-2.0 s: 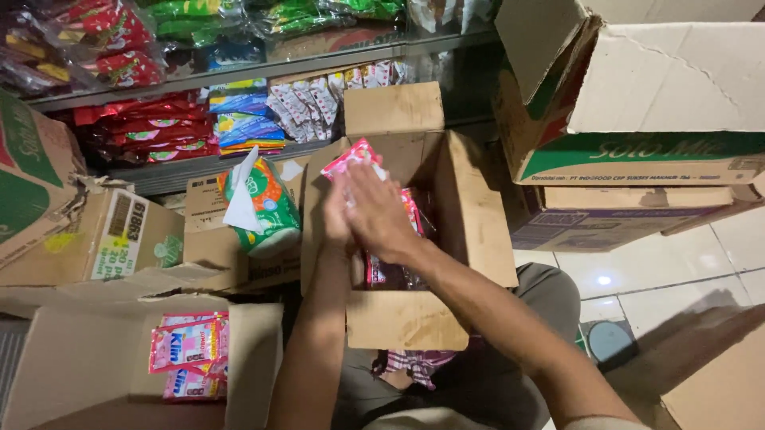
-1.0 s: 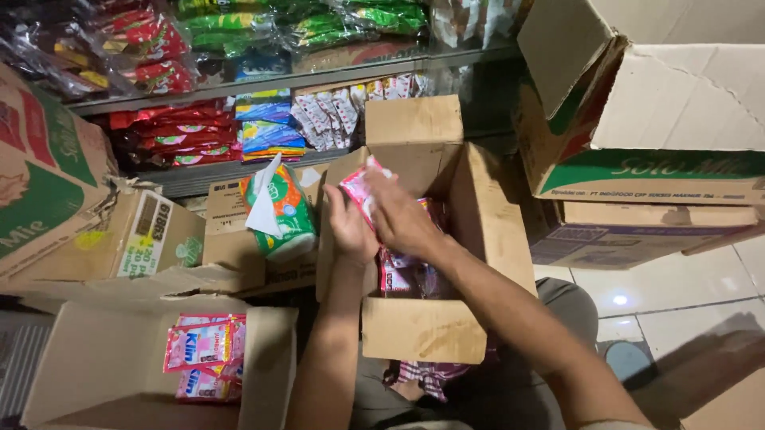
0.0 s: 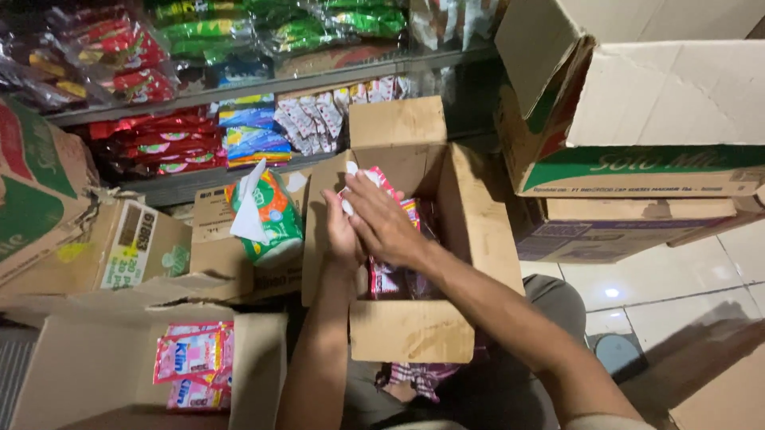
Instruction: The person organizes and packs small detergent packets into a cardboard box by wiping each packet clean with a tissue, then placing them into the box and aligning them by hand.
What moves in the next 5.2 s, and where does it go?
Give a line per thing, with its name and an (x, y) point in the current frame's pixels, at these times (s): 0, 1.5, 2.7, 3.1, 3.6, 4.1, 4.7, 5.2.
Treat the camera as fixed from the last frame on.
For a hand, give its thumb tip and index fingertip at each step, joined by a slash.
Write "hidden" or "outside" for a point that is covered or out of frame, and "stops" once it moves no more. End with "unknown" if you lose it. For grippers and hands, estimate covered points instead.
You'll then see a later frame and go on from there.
strip of pink detergent sachets: (384, 189) (388, 223) (384, 259) (383, 230) (393, 186) (395, 161) (368, 153) (377, 156)
crumpled white tissue: (350, 188) (401, 169) (350, 198) (378, 180) (429, 183) (428, 158) (412, 149) (398, 141)
left hand: (325, 195)/(363, 172) (391, 217)/(388, 201) (324, 189)/(368, 175) (386, 204)/(389, 205) (381, 155)/(380, 164) (398, 177)/(400, 181) (349, 165)/(371, 152) (382, 172)/(390, 158)
right hand: (352, 217)/(344, 193) (410, 166)/(405, 171) (361, 208)/(348, 190) (385, 184)/(380, 180) (417, 177)/(412, 173) (422, 156)/(421, 144) (370, 189)/(371, 162) (399, 163)/(390, 143)

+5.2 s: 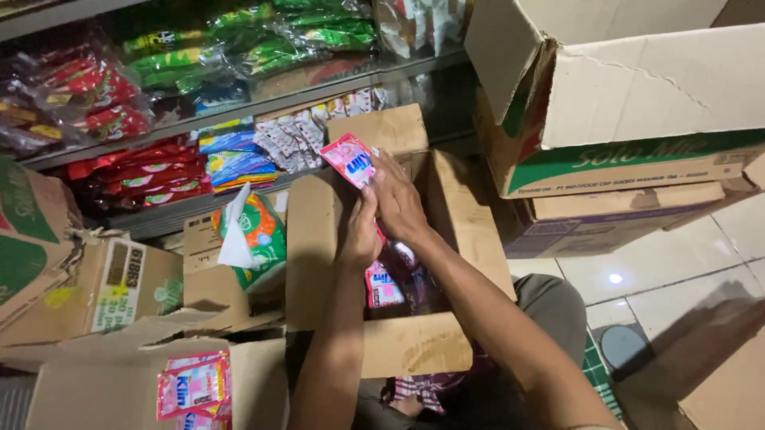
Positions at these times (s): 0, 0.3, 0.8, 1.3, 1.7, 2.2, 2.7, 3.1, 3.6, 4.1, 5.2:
strip of pink detergent sachets: (356, 171) (343, 173) (356, 168) (372, 219) (355, 187) (403, 192) (358, 168) (355, 176) (356, 191) (349, 182) (363, 197)
crumpled white tissue: (375, 154) (362, 168) (339, 193) (349, 152) (381, 192) (441, 173) (363, 185) (371, 153) hidden hidden (395, 189)
left hand: (362, 187)/(370, 171) (316, 188)/(344, 170) (308, 195)/(349, 167) (344, 188)/(347, 171) (335, 188)/(341, 174) (416, 213)/(418, 206) (347, 175)/(364, 177) (334, 191)/(371, 172) (327, 202)/(345, 184) (304, 192)/(337, 164) (368, 194)/(354, 172)
right hand: (378, 177)/(368, 156) (350, 223)/(340, 193) (350, 220)/(336, 194) (353, 175)/(350, 157) (365, 202)/(377, 171) (429, 165)/(432, 161) (365, 221)/(357, 192) (365, 187)/(366, 160) (364, 181)/(363, 163) (360, 200)/(366, 171) (383, 191)/(385, 184)

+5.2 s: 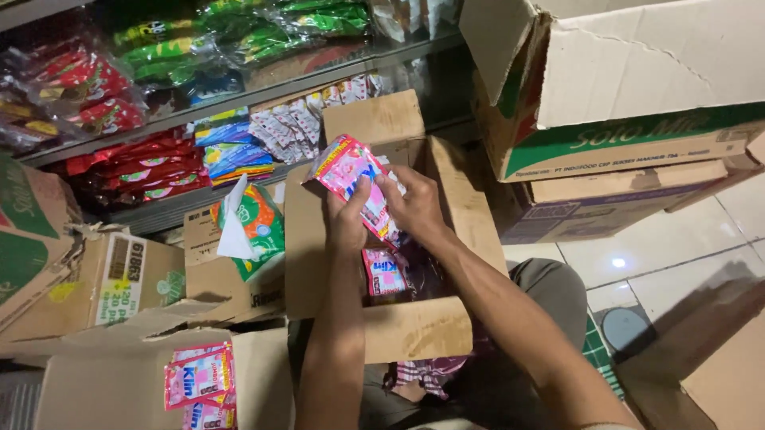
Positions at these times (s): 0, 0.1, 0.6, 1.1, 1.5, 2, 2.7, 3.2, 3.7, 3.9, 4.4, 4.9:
strip of pink detergent sachets: (357, 185) (364, 184) (349, 176) (339, 175) (344, 189) (360, 181) (346, 178) (366, 169) (347, 176) (366, 175) (389, 196) (373, 184)
crumpled white tissue: (390, 177) (403, 170) (387, 148) (353, 156) (381, 190) (395, 158) (363, 196) (376, 189) (390, 182) (396, 180) (430, 163) (368, 193)
left hand: (362, 182)/(349, 161) (368, 190)/(348, 167) (370, 185)/(368, 169) (333, 177)/(339, 159) (297, 170)/(323, 151) (328, 175)/(355, 155) (311, 175)/(341, 163) (307, 184)/(338, 164) (308, 182)/(341, 153) (335, 170)/(362, 149) (347, 158)/(385, 137) (330, 182)/(332, 186)
right hand: (378, 179)/(379, 171) (393, 167)/(390, 163) (382, 178)/(373, 154) (355, 190)/(349, 165) (365, 195)/(370, 187) (376, 152)/(378, 148) (356, 218)/(350, 207) (338, 214)/(332, 187) (373, 181)/(373, 157) (383, 180)/(386, 155) (404, 161)/(416, 130) (365, 240)/(356, 208)

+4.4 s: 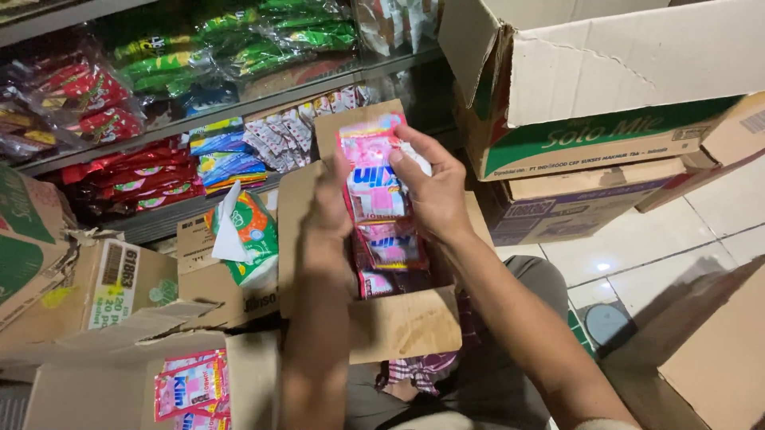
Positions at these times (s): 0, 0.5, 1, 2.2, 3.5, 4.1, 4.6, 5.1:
strip of pink detergent sachets: (375, 191) (360, 182) (369, 193) (384, 261) (354, 193) (368, 204) (400, 212) (385, 247)
crumpled white tissue: (414, 159) (355, 190) hidden hidden hidden (384, 196) (417, 154) (349, 174)
left hand: (334, 155)/(371, 136) (318, 179)/(319, 185) (291, 195)/(349, 177) (311, 215)/(337, 191) (286, 204)/(353, 178) (357, 171)/(360, 176) (397, 180)/(404, 186) (299, 173)/(366, 149)
right hand: (389, 157)/(400, 128) (352, 235)/(343, 204) (327, 228)/(330, 222) (328, 209)/(336, 208) (348, 237)/(337, 216) (374, 197)/(378, 172) (403, 150)/(404, 144) (347, 189)/(340, 171)

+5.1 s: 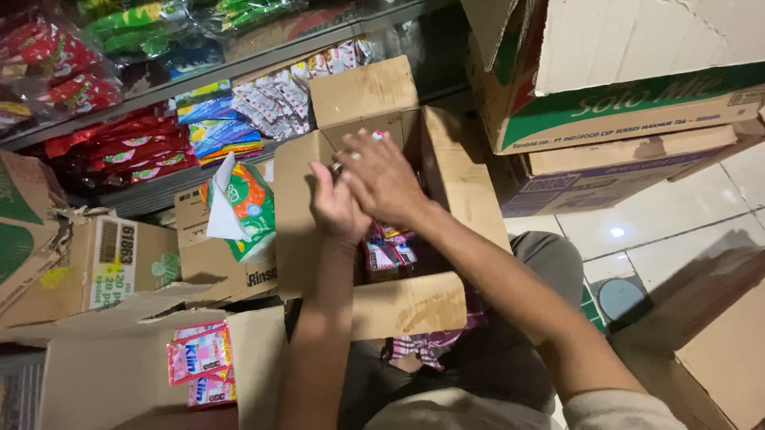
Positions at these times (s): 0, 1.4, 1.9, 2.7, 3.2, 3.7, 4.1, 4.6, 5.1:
strip of pink detergent sachets: (388, 236) (361, 192) (345, 169) (350, 191) (374, 192) (373, 187) (369, 212) (353, 157) (368, 197)
crumpled white tissue: (348, 159) (375, 163) (350, 156) (351, 152) (397, 159) (386, 147) (354, 141) (342, 194) (363, 130)
left hand: (294, 159)/(366, 131) (369, 169)/(361, 174) (299, 169)/(332, 151) (314, 171)/(343, 149) (380, 184)/(370, 174) (370, 201)/(365, 172) (318, 170)/(360, 145) (278, 181)/(328, 147) (331, 175)/(347, 146)
right hand: (346, 176)/(338, 156) (376, 172)/(379, 143) (355, 192)/(344, 165) (350, 170)/(342, 151) (373, 160)/(375, 150) (376, 155)/(377, 136) (351, 164)/(345, 143) (347, 218)/(333, 195) (356, 153)/(356, 129)

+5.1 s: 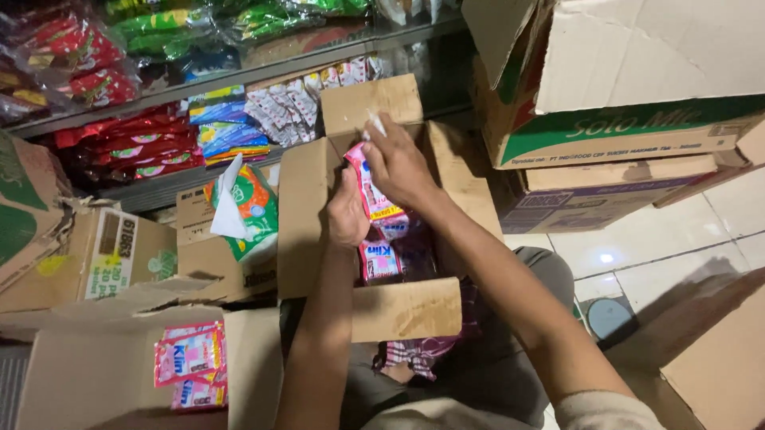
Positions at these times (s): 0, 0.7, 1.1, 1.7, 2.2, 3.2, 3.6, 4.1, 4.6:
strip of pink detergent sachets: (374, 193) (382, 164) (388, 202) (405, 167) (390, 223) (372, 182) (349, 150) (342, 156) (365, 178)
crumpled white tissue: (374, 127) (423, 143) (425, 144) (346, 158) (359, 156) (405, 154) (364, 148) (359, 144) (391, 155)
left hand: (339, 169)/(356, 142) (411, 197)/(410, 183) (378, 171)/(382, 174) (320, 162)/(348, 145) (330, 160)/(391, 154) (293, 177)/(338, 141) (286, 169)/(351, 134) (280, 176)/(338, 137) (301, 169)/(336, 142)
right hand: (366, 149)/(367, 126) (402, 142)/(412, 135) (408, 138)/(416, 133) (347, 180)/(343, 156) (359, 162)/(366, 163) (397, 154)/(394, 162) (343, 184)/(342, 150) (344, 185)/(340, 151) (372, 161)/(380, 151)

